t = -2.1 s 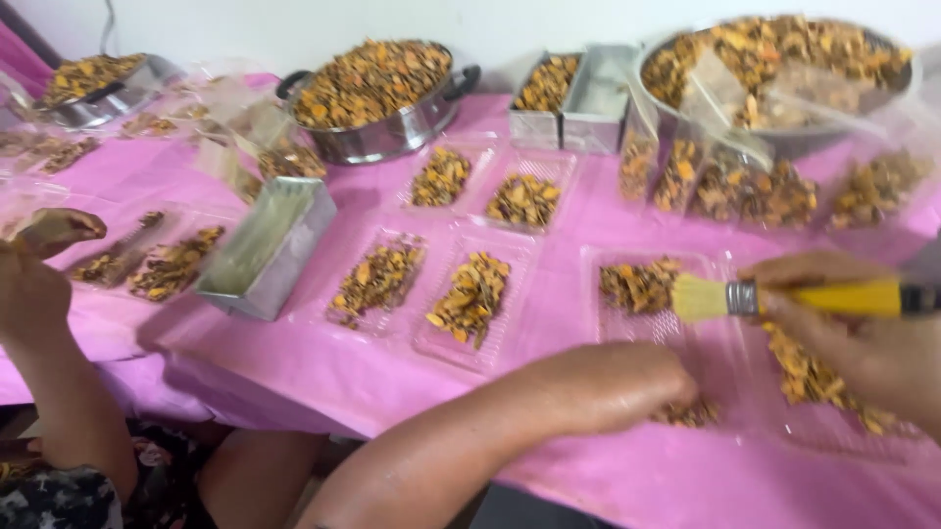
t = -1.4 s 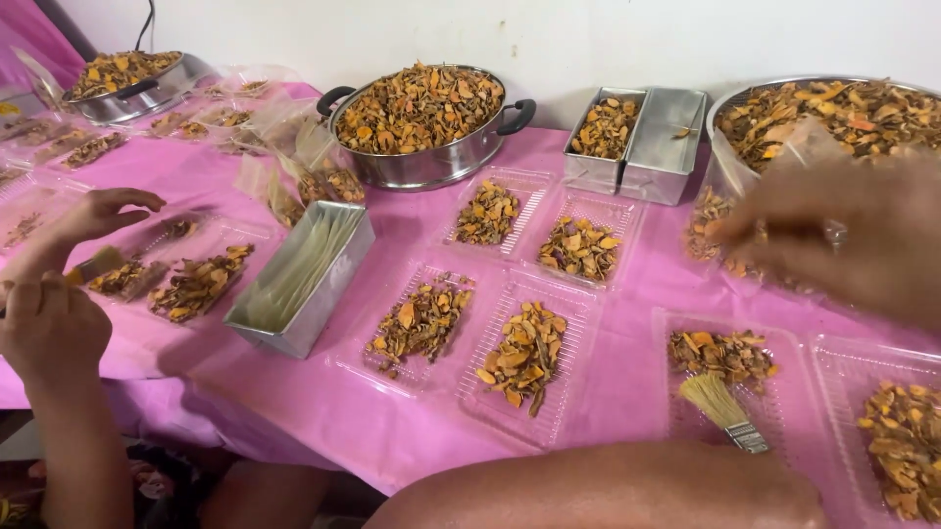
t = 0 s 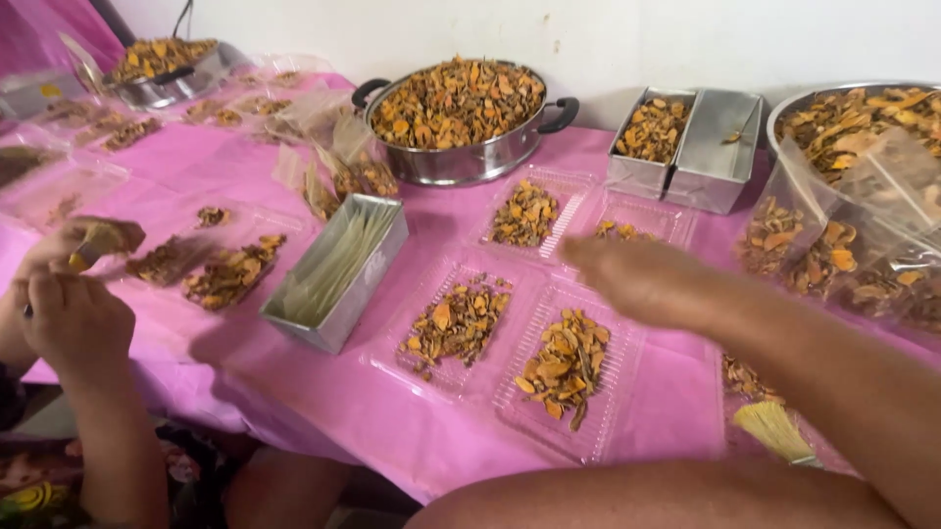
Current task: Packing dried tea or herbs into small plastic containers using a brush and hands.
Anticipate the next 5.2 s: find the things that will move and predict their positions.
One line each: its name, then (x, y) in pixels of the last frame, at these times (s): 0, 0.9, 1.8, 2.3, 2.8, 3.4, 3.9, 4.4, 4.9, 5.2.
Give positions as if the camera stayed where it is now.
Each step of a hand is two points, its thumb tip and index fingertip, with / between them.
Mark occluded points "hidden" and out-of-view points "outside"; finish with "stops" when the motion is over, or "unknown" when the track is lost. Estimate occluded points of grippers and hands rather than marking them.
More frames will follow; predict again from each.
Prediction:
yellow-handled paintbrush: (801, 460) (801, 460) (801, 460) outside outside outside outside outside outside outside
dried orange herb slice: hidden hidden (820, 421) (809, 404) (799, 396) (791, 378) (825, 438) (837, 438) (841, 422) (846, 428)
left hand: (76, 281)/(70, 272) (88, 271)/(98, 288) (826, 416)/(840, 395) (823, 397)/(830, 372) (815, 389)/(815, 364) (804, 372)/(804, 343) (837, 431)/(839, 410) (842, 428)/(844, 410) (845, 413)/(835, 388) (852, 417)/(846, 393)
right hand: (559, 241)/(560, 238) (617, 273)/(579, 186) (929, 518)/(850, 478) outside/(794, 517) outside outside/(845, 522) outside outside outside outside

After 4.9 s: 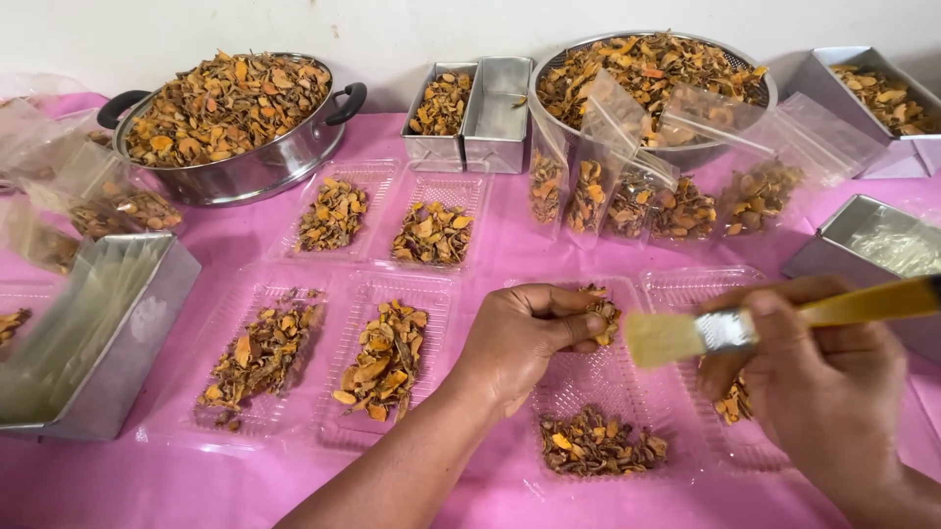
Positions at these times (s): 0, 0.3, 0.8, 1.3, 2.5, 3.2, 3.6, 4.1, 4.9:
yellow-handled paintbrush: (791, 319) (778, 316) (802, 315) (811, 305) (794, 290) (711, 353) (703, 354) stops
left hand: (603, 325)/(597, 304) (607, 327)/(603, 307) (598, 326)/(587, 310) (588, 316)/(582, 294) (582, 337)/(588, 346) (612, 440)/(630, 430) (611, 435)/(624, 442) (620, 444)/(641, 462) (582, 448)/(610, 469)
right hand: (759, 307)/(752, 312) (724, 305)/(720, 322) (727, 317)/(728, 308) (730, 296)/(720, 304) (708, 277)/(710, 278) (647, 341)/(639, 336) (642, 341)/(636, 334) (641, 343)/(635, 335) (639, 350)/(629, 340)

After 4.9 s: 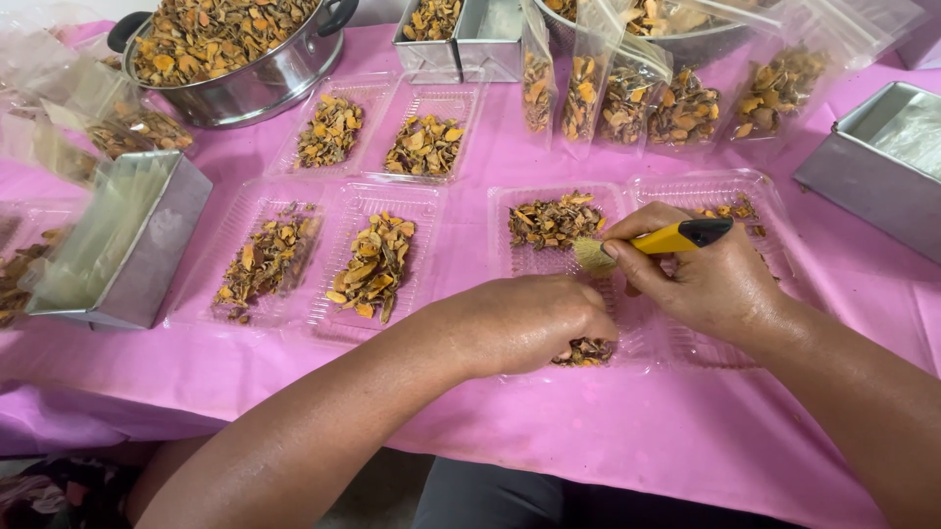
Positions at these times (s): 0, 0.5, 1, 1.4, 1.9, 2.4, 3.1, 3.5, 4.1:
yellow-handled paintbrush: (653, 242) (651, 243) (676, 228) (779, 194) (764, 197) (713, 232) (782, 166) (767, 173) (685, 205)
dried orange herb slice: hidden hidden hidden (573, 291) (564, 285) (542, 273) hidden hidden hidden
left hand: (550, 340)/(573, 358) (543, 348)/(570, 345) (608, 354)/(591, 353) (566, 303)/(576, 282) (557, 282)/(555, 265) (562, 269)/(548, 215) (532, 210)/(552, 203) (510, 212)/(538, 201) outside
right hand: (611, 247)/(603, 238) (609, 247)/(602, 240) (631, 236)/(626, 231) (707, 187)/(710, 197) (696, 192)/(690, 212) (647, 236)/(633, 229) (710, 163)/(720, 176) (702, 172)/(689, 201) (751, 260)/(699, 251)

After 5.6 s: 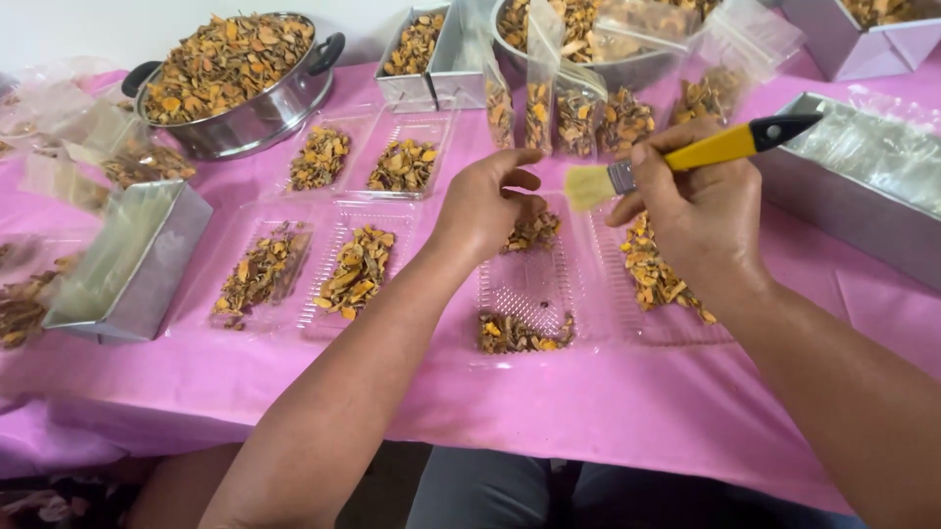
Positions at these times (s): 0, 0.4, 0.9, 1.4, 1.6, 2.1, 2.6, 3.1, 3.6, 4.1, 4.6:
yellow-handled paintbrush: (691, 154) (685, 152) (693, 148) (676, 160) (676, 157) (684, 156) (676, 163) (644, 192) (556, 275) (533, 296) (524, 310)
left hand: (541, 208)/(539, 152) (536, 198)/(527, 155) (551, 265)/(535, 260) (544, 309)/(536, 313) (538, 305)/(539, 316) (443, 277)/(442, 281) (408, 272)/(438, 266) (453, 296)/(476, 284) (469, 383)/(463, 361) (465, 375)/(468, 356) (463, 376)/(468, 354)
right hand: (643, 152)/(642, 152) (634, 149)/(642, 165) (639, 139)/(653, 157) (626, 155)/(630, 170) (625, 155)/(629, 167) (631, 151)/(635, 167) (627, 159)/(640, 169) (590, 199)/(594, 200) (525, 286)/(511, 279) (502, 313)/(497, 316) (496, 332)/(481, 329)

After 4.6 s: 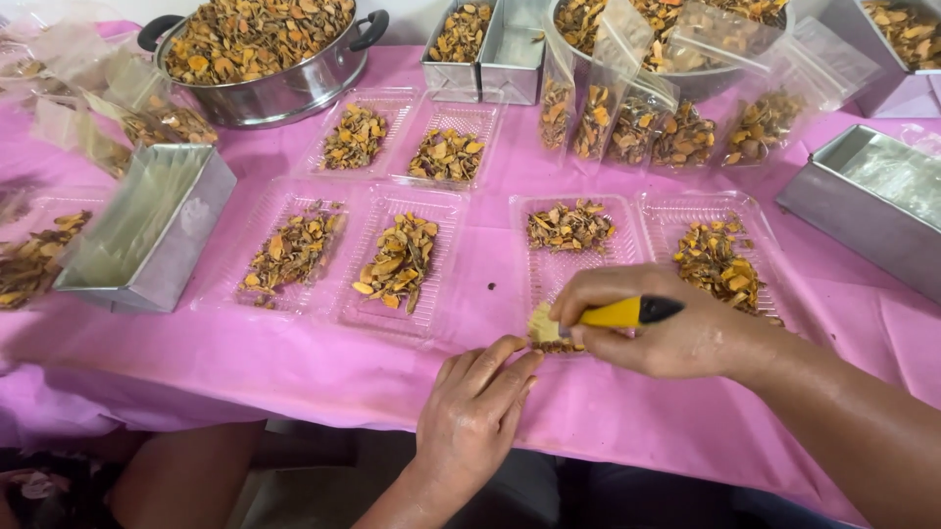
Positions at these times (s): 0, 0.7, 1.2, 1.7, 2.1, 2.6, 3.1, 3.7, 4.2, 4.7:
yellow-handled paintbrush: (606, 314) (723, 217) (716, 214) (722, 210) (729, 205) (744, 192) (683, 227) (723, 201) (726, 197) (712, 223)
dried orange herb slice: hidden hidden hidden hidden hidden hidden (585, 303) (588, 299) (586, 284) (571, 264)
left hand: (531, 376)/(537, 354) (558, 340)/(618, 329) (561, 335)/(566, 344) (565, 347)/(579, 339) (602, 329)/(594, 362) (607, 320)/(601, 302) (598, 295)/(581, 285) (602, 283)/(585, 277) (596, 271)/(581, 267) (571, 257)/(561, 260)
right hand: (574, 334)/(558, 330) (672, 223)/(662, 224) (667, 220)/(651, 220) (673, 215)/(660, 217) (679, 209)/(669, 214) (693, 194)/(689, 201) (659, 235)/(656, 241) (694, 196)/(681, 201) (698, 190)/(692, 192) (674, 220)/(665, 234)

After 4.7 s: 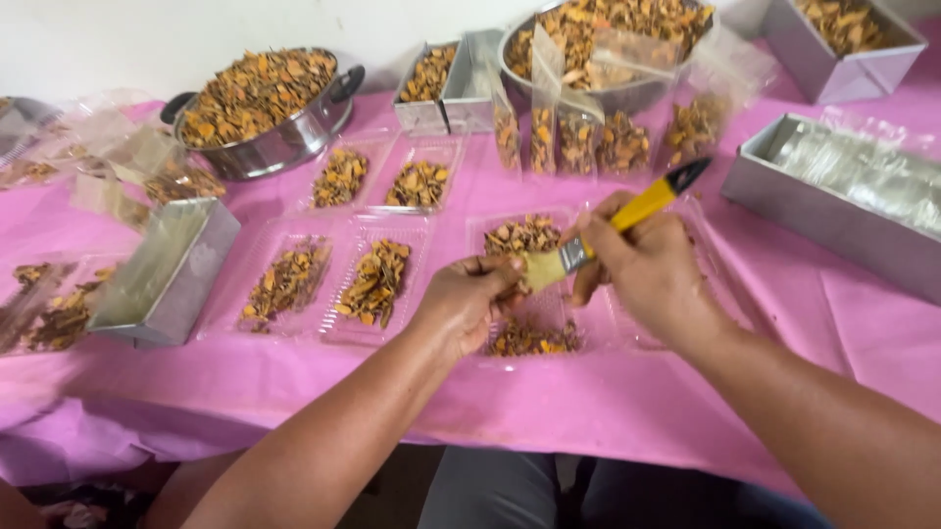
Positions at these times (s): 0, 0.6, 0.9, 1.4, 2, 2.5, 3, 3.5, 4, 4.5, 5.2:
yellow-handled paintbrush: (616, 222) (650, 205) (649, 195) (633, 208) (695, 160) (685, 169) (681, 167) (672, 172) (685, 165) (652, 189) (584, 270)
left hand: (516, 266)/(511, 270) (536, 265)/(530, 264) (528, 275)/(526, 267) (509, 260)/(510, 253) (552, 220)/(544, 242) (549, 218)/(554, 232) (554, 289)/(532, 308) (556, 317)/(555, 323) (556, 251)/(559, 251) (504, 221)/(512, 223) (497, 373)/(514, 374)
right hand: (583, 223)/(579, 236) (611, 190)/(605, 200) (613, 182)/(605, 195) (604, 212)/(607, 218) (652, 148)/(643, 174) (649, 165)/(646, 168) (641, 164)/(629, 182) (637, 166)/(642, 184) (639, 160)/(637, 165) (611, 184)/(610, 195) (553, 287)/(543, 274)

